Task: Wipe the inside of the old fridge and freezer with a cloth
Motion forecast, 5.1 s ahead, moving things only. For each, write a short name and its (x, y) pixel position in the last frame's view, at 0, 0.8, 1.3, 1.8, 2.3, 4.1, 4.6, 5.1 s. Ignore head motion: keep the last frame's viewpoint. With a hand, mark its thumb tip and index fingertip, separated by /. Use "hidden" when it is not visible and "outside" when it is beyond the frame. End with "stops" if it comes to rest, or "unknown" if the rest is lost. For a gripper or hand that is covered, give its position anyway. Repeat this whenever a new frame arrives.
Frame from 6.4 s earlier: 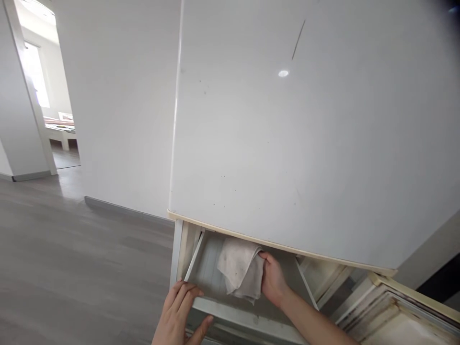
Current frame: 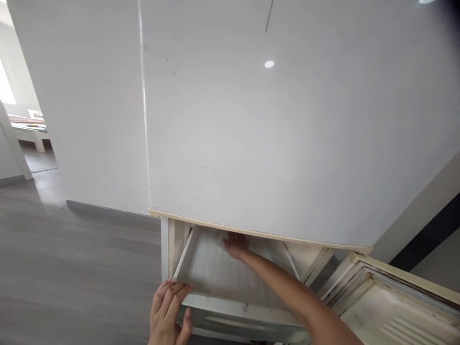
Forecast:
white cleaning cloth: (224, 241) (240, 255) (234, 254) (212, 259) (252, 266) hidden (264, 300) (215, 294)
right hand: (224, 238)/(228, 232) (233, 253)/(235, 239) (229, 254)/(235, 240) (207, 282)/(206, 255) (247, 281)/(245, 256) (175, 284)/(168, 300) (262, 301)/(269, 304) (189, 291)/(190, 292)

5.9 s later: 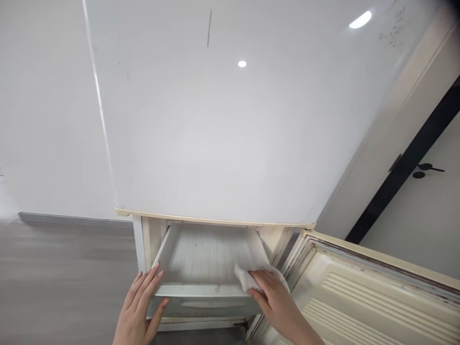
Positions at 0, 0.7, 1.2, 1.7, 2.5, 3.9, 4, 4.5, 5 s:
white cleaning cloth: (255, 277) (260, 274) (263, 272) (258, 252) (177, 244) (200, 258) (211, 262) (252, 260) (181, 258)
translucent plastic freezer drawer: (213, 281) (211, 279) (212, 254) (211, 241) stops
left hand: (163, 295)/(162, 273) (150, 294)/(125, 271) (167, 254)/(131, 243) (167, 245)/(132, 238) (151, 252)/(133, 242) stops

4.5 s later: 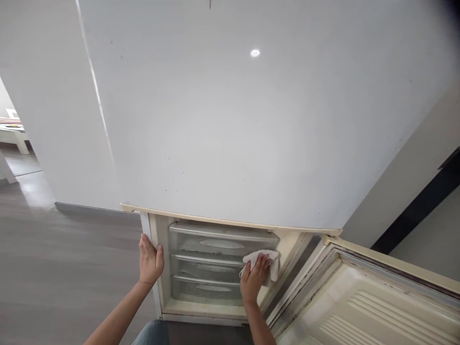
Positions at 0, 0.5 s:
white cleaning cloth: (262, 264) (188, 255)
right hand: (247, 264)/(260, 254) (177, 268)/(171, 253)

